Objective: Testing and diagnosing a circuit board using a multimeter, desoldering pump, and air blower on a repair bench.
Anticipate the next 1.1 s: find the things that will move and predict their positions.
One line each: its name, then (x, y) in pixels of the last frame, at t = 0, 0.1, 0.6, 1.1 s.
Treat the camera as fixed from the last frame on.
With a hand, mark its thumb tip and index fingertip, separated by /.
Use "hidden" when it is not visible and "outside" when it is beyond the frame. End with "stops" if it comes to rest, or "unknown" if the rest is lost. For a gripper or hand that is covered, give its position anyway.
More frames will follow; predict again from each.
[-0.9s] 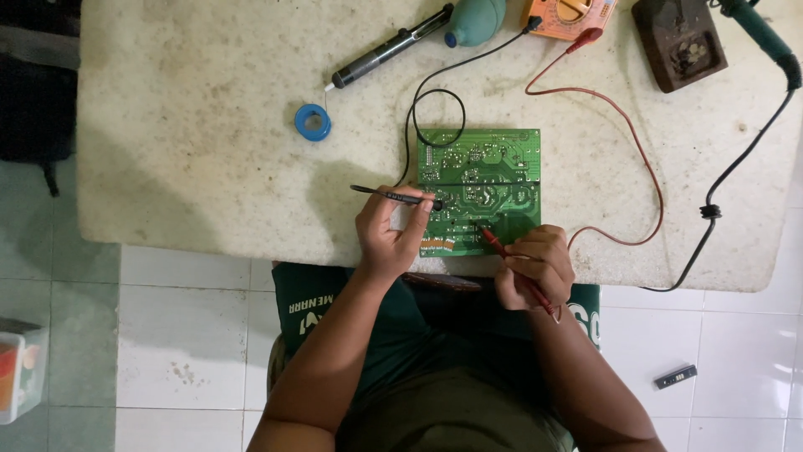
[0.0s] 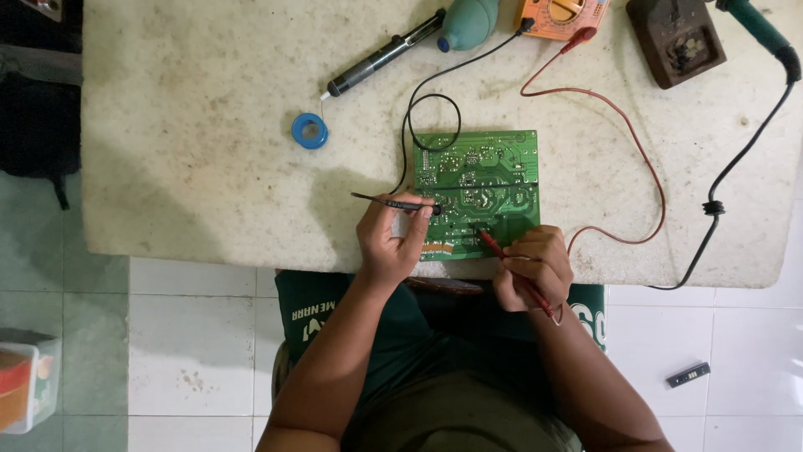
black multimeter probe: (409, 205) (409, 206) (403, 207) (338, 170)
red multimeter probe: (508, 259) (508, 260) (508, 259) (615, 193)
left hand: (430, 207)/(426, 203) (430, 207)/(426, 203) (425, 204)/(421, 202) (350, 169)/(348, 161)
right hand: (502, 261)/(503, 265) (502, 261)/(503, 265) (504, 263)/(504, 265) (613, 187)/(615, 189)

